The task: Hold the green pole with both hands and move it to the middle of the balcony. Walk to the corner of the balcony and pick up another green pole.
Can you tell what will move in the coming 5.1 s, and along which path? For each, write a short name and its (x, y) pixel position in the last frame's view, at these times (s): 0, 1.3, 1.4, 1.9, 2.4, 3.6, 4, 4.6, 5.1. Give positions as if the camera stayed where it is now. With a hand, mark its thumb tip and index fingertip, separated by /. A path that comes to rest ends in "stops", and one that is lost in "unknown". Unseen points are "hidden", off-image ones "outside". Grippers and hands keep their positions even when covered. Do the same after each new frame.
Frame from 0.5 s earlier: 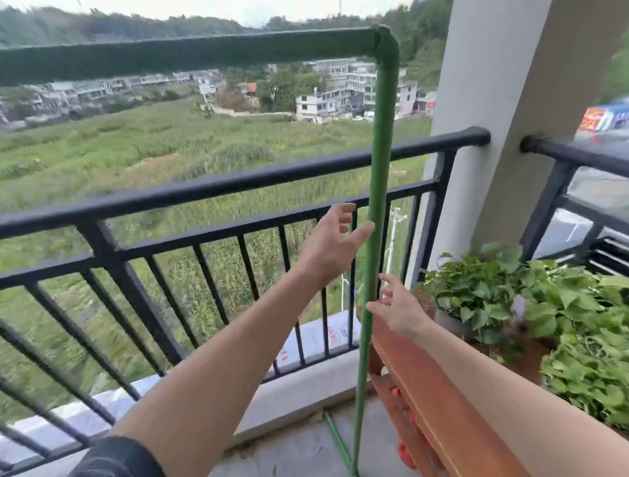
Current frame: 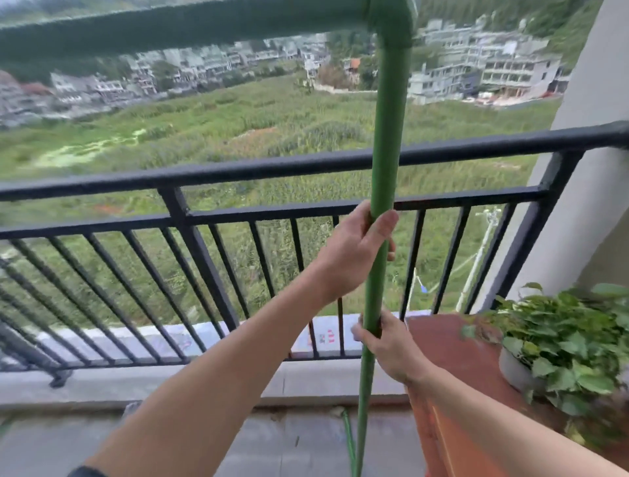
green pipe clothes rack: (381, 202) outside outside hidden hidden outside outside outside outside
left hand: (396, 211)/(394, 227) outside outside outside unknown
right hand: (351, 327)/(362, 331) outside outside outside outside outside (0, 315)/(22, 301) outside outside

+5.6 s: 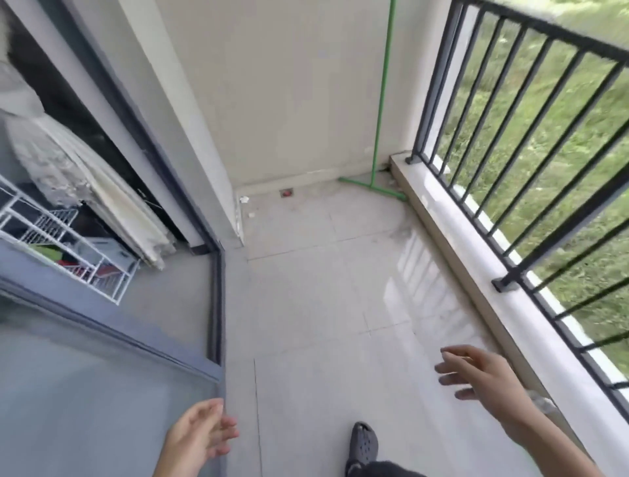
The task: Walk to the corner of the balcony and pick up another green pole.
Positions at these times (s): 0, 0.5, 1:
left hand: (221, 413)/(227, 410) (219, 241)/(223, 239) (247, 121)/(249, 123)
right hand: (444, 356)/(438, 356) (364, 199)/(361, 201) (357, 127)/(354, 128)

